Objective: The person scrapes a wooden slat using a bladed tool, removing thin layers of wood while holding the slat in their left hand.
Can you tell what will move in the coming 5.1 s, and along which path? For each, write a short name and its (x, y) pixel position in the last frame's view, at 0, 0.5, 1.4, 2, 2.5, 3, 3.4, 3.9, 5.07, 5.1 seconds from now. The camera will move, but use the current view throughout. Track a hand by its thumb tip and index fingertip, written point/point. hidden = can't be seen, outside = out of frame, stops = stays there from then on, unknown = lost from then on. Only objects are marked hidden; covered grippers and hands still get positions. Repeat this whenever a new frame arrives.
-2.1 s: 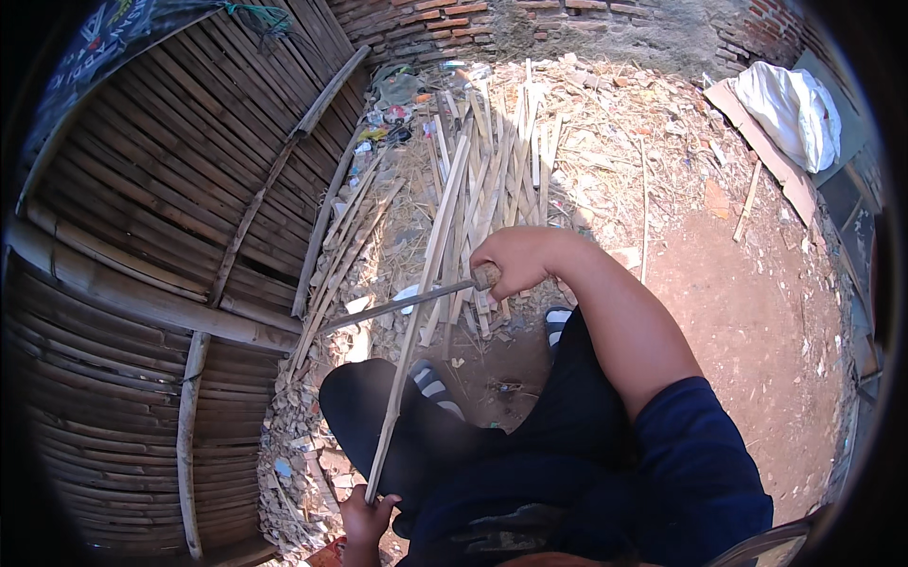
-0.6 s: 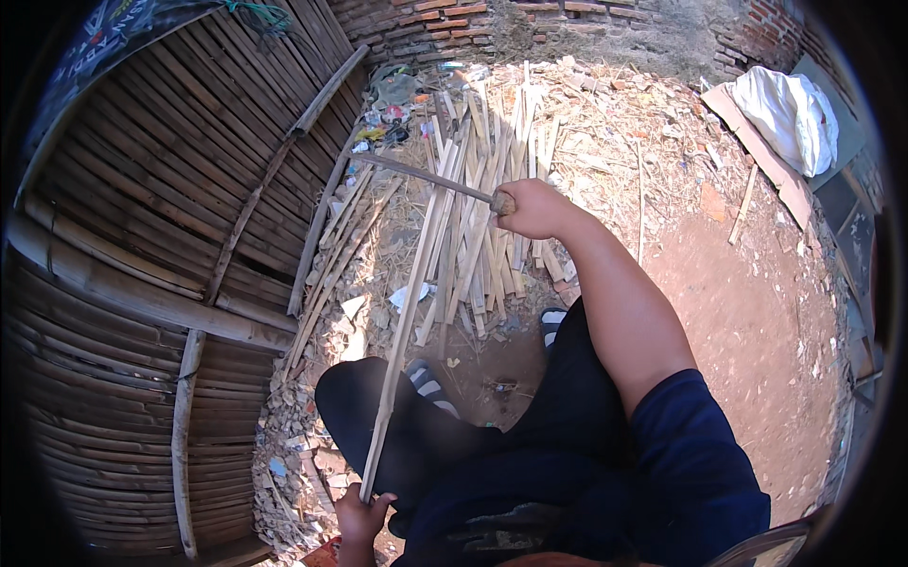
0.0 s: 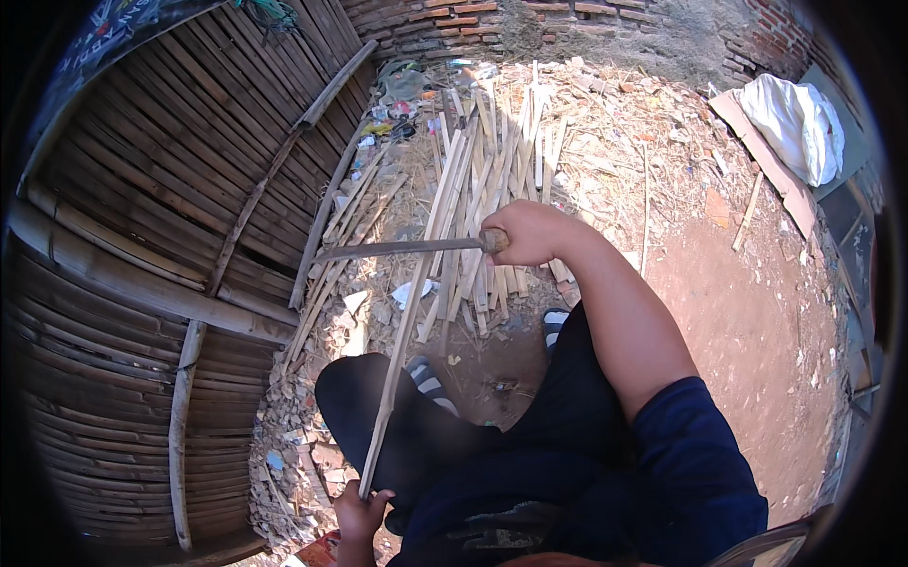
long machete with wooden handle: (411, 247) (403, 353) (422, 226) (420, 267) (404, 347) (391, 253) (427, 173) (391, 276) (392, 334) (391, 335)
right hand: (494, 263)/(493, 244) (481, 330)/(464, 309) (501, 258)/(497, 236) (502, 279)/(492, 252) (481, 326)/(473, 304) (473, 277)/(470, 255) (487, 226)/(492, 203) (471, 281)/(470, 261) (469, 310)/(457, 286) (469, 313)/(456, 290)

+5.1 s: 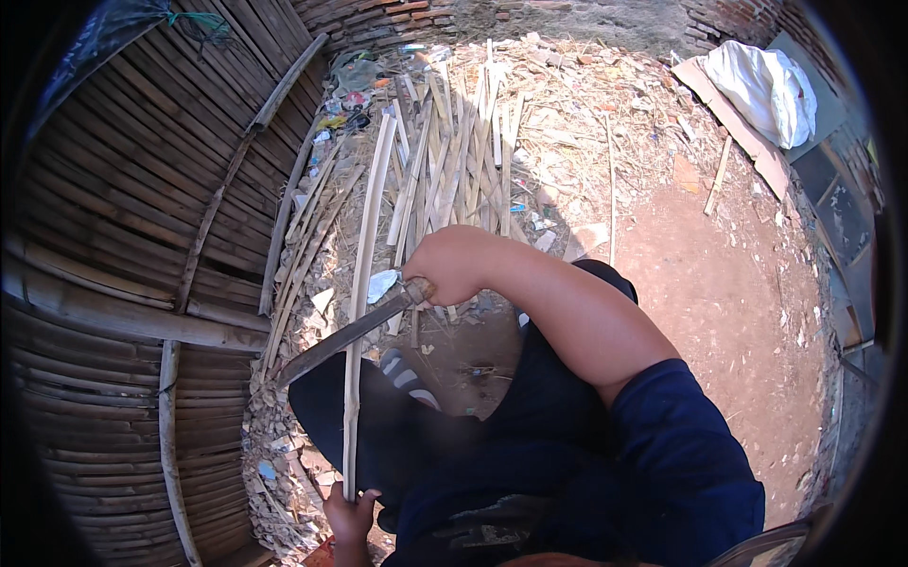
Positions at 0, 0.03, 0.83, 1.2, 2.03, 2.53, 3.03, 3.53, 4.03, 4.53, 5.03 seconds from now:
long machete with wooden handle: (356, 330) (356, 332) (357, 244) (358, 298) (369, 272) (362, 309) (382, 188) (397, 182) (368, 274) (363, 334) (363, 233)
long pale wooden slat: (359, 303) (359, 303) (341, 302) (343, 293) (349, 300) stops
right hand: (433, 298)/(419, 274) (433, 301)/(418, 278) (440, 246)/(439, 226) (441, 284)/(432, 258) (450, 267)/(442, 238) (446, 298)/(433, 270) (456, 231)/(459, 206) (471, 226)/(469, 204) (452, 268)/(445, 245) (438, 304)/(428, 282) (449, 253)/(448, 230)

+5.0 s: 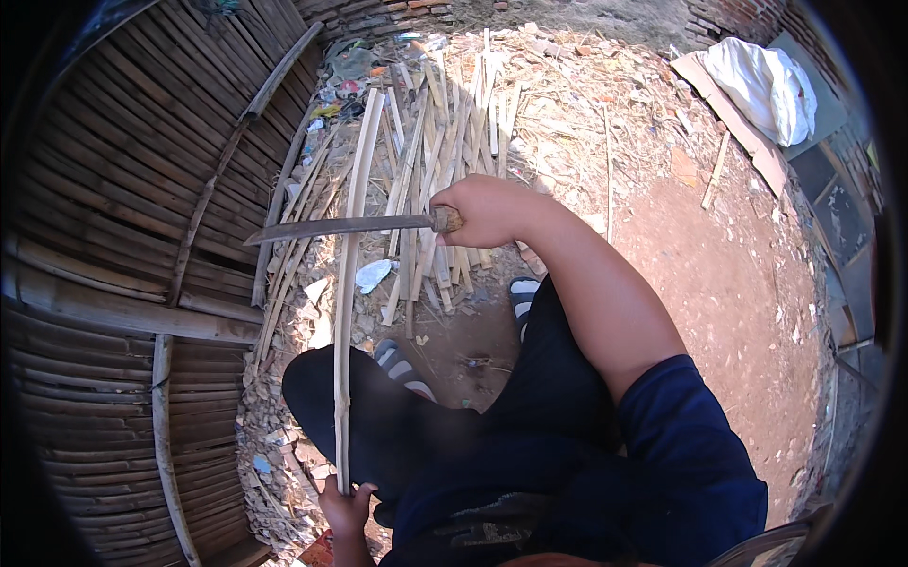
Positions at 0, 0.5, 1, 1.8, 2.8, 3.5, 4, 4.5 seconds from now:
long machete with wooden handle: (355, 224) (393, 150) (371, 203) (390, 159) (368, 267) (375, 184) (364, 318) (365, 290)
long pale wooden slat: (345, 289) (355, 291) (354, 295) (358, 293) (370, 299) (369, 291) (367, 299) (366, 301)
right hand: (443, 244)/(442, 220) (454, 196)/(464, 180) (450, 226)/(450, 204) (460, 205)/(462, 170) (455, 260)/(446, 237) (461, 224)/(463, 196) (442, 295)/(429, 266) (449, 289)/(437, 263)

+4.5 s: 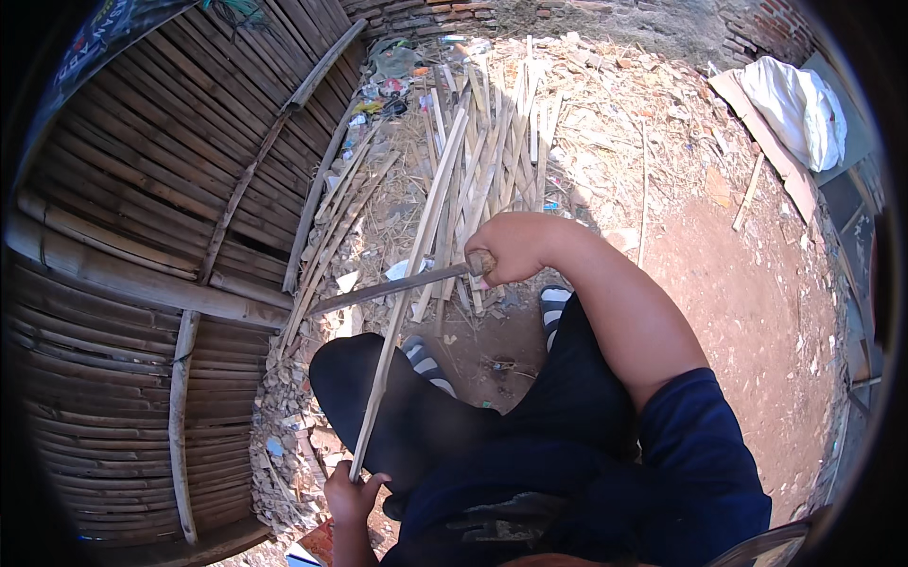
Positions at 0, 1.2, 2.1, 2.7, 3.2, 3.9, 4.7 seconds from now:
long machete with wooden handle: (403, 283) (417, 198) (399, 300) (402, 317) (404, 271) (397, 324) (402, 301)
right hand: (486, 289)/(475, 263) (497, 239)/(496, 218) (482, 287)/(470, 259) (481, 296)/(475, 267) (491, 275)/(481, 246) (480, 308)/(470, 283) (486, 287)/(469, 259)

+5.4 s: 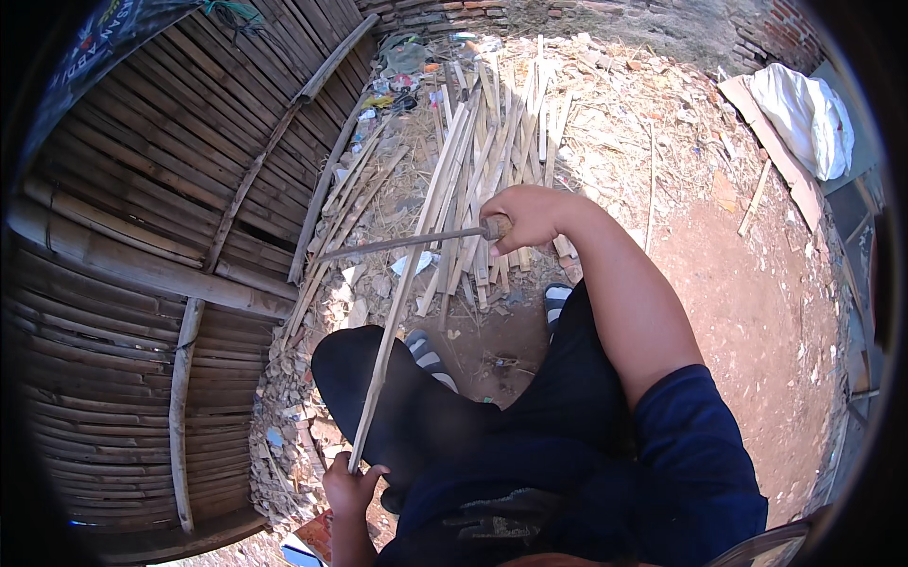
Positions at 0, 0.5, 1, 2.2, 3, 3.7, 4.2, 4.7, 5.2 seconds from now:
long machete with wooden handle: (417, 240) (401, 324) (410, 236) (440, 162) (400, 287) (397, 302) (425, 192) (452, 141) (433, 164)
right hand: (498, 250)/(490, 225) (480, 301)/(473, 275) (496, 259)/(488, 231) (505, 215)/(506, 182) (485, 280)/(474, 259) (479, 295)/(465, 267) (496, 231)/(499, 211) (508, 199)/(513, 175) (501, 216)/(503, 196)

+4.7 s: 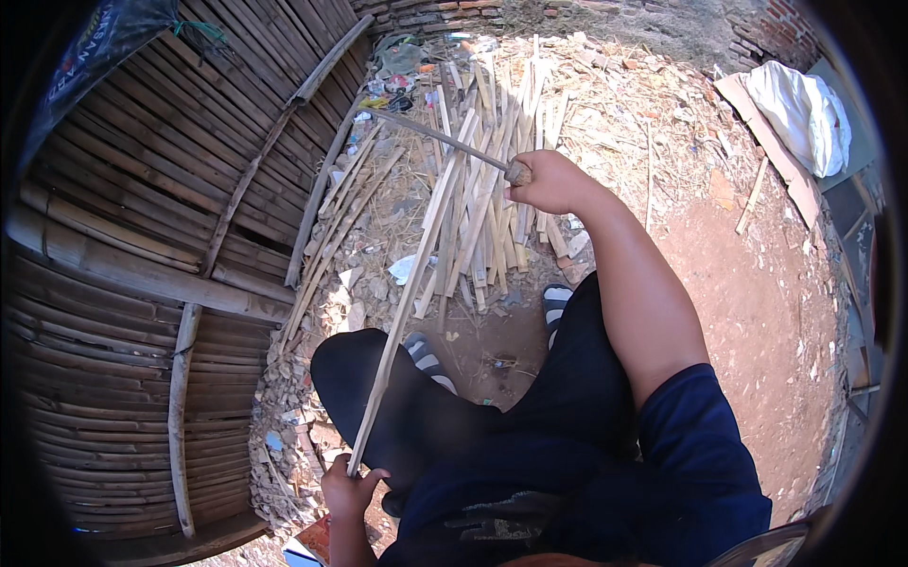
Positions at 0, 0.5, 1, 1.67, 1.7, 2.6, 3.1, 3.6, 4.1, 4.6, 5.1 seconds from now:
long machete with wooden handle: (451, 142) (431, 165) (399, 307) (399, 286) (407, 247) (429, 171) (436, 152) (416, 200) (422, 212) (421, 271) (425, 198)
right hand: (508, 200)/(513, 175) (501, 217)/(502, 197) (486, 281)/(475, 259) (484, 276)/(478, 254) (489, 254)/(486, 233) (496, 220)/(500, 203) (497, 211)/(499, 191) (494, 234)/(491, 213) (509, 232)/(499, 204) (508, 246)/(502, 223) (507, 219)/(507, 202)

